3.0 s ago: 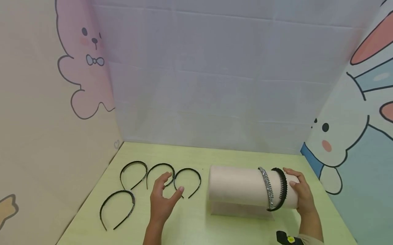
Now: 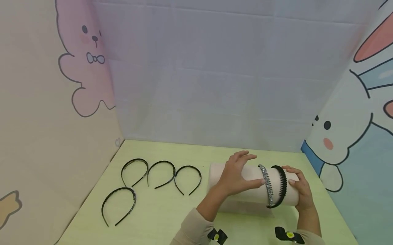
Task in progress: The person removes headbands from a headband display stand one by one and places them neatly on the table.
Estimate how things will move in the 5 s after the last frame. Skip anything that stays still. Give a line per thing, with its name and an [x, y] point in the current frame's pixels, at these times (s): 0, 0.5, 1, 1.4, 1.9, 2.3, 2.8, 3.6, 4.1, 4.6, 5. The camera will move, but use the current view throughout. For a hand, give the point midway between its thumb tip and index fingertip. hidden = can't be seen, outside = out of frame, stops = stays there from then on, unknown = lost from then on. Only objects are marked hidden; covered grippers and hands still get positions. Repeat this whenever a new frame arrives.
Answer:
silver sparkly toothed headband: [268, 185] [268, 185] [268, 185] [268, 186] [267, 185] [266, 185] [260, 185] [250, 183] [245, 182] [239, 183] [233, 182]
left hand: [259, 169] [271, 168] [271, 170] [269, 174] [267, 177] [267, 179] [260, 180] [251, 178] [246, 177] [241, 177] [235, 176]

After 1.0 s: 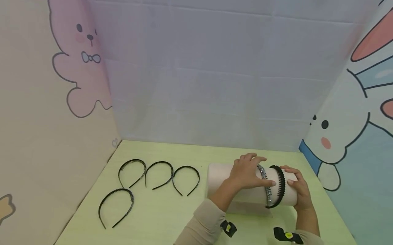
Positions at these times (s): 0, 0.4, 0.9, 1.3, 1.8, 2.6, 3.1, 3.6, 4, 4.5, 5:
silver sparkly toothed headband: [267, 186] [267, 186] [265, 185] [265, 185] [258, 185] [248, 184] [243, 183] [238, 183] [232, 183] [229, 183] [226, 183]
left hand: [269, 170] [268, 174] [265, 177] [265, 179] [259, 180] [250, 178] [245, 177] [240, 177] [233, 177] [231, 177] [228, 179]

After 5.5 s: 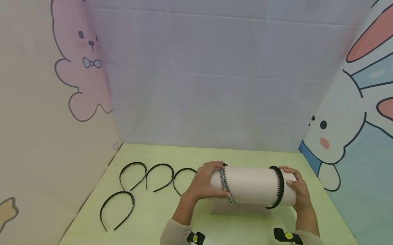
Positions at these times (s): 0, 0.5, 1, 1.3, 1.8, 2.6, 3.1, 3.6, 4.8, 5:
silver sparkly toothed headband: [225, 184] [221, 183] [217, 183] [215, 183] [213, 183] [211, 183] [209, 182] [208, 182] [198, 186] [193, 191]
left hand: [226, 182] [223, 184] [219, 182] [217, 181] [215, 180] [212, 179] [209, 178] [209, 180] [196, 183] [189, 187]

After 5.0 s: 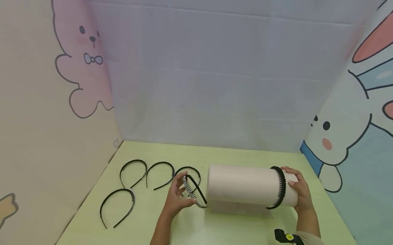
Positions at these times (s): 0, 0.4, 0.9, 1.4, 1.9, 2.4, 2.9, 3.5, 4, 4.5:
silver sparkly toothed headband: [193, 191] [186, 197] [177, 202] [167, 203] [160, 205] [154, 209] [152, 210] [152, 208] stops
left hand: [190, 186] [184, 189] [176, 189] [169, 189] [164, 190] [159, 194] [158, 197] [159, 196] [159, 192] [160, 192]

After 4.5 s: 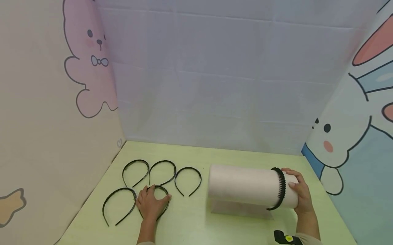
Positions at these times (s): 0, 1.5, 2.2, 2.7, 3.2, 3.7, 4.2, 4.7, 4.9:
left hand: [161, 191] [180, 183] [196, 181] [206, 176] [215, 175] [227, 172] [238, 172] [251, 172] [255, 172]

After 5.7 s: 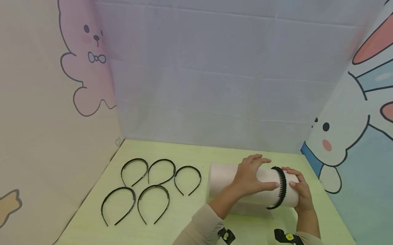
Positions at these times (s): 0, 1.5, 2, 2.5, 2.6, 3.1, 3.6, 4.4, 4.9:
wide black toothed headband: [282, 188] [282, 188] [280, 188] [280, 187] [280, 187] [281, 188] [278, 189] [271, 188] [267, 187]
left hand: [273, 172] [286, 180] [283, 180] [283, 180] [283, 181] [283, 185] [281, 184] [274, 181] [271, 180]

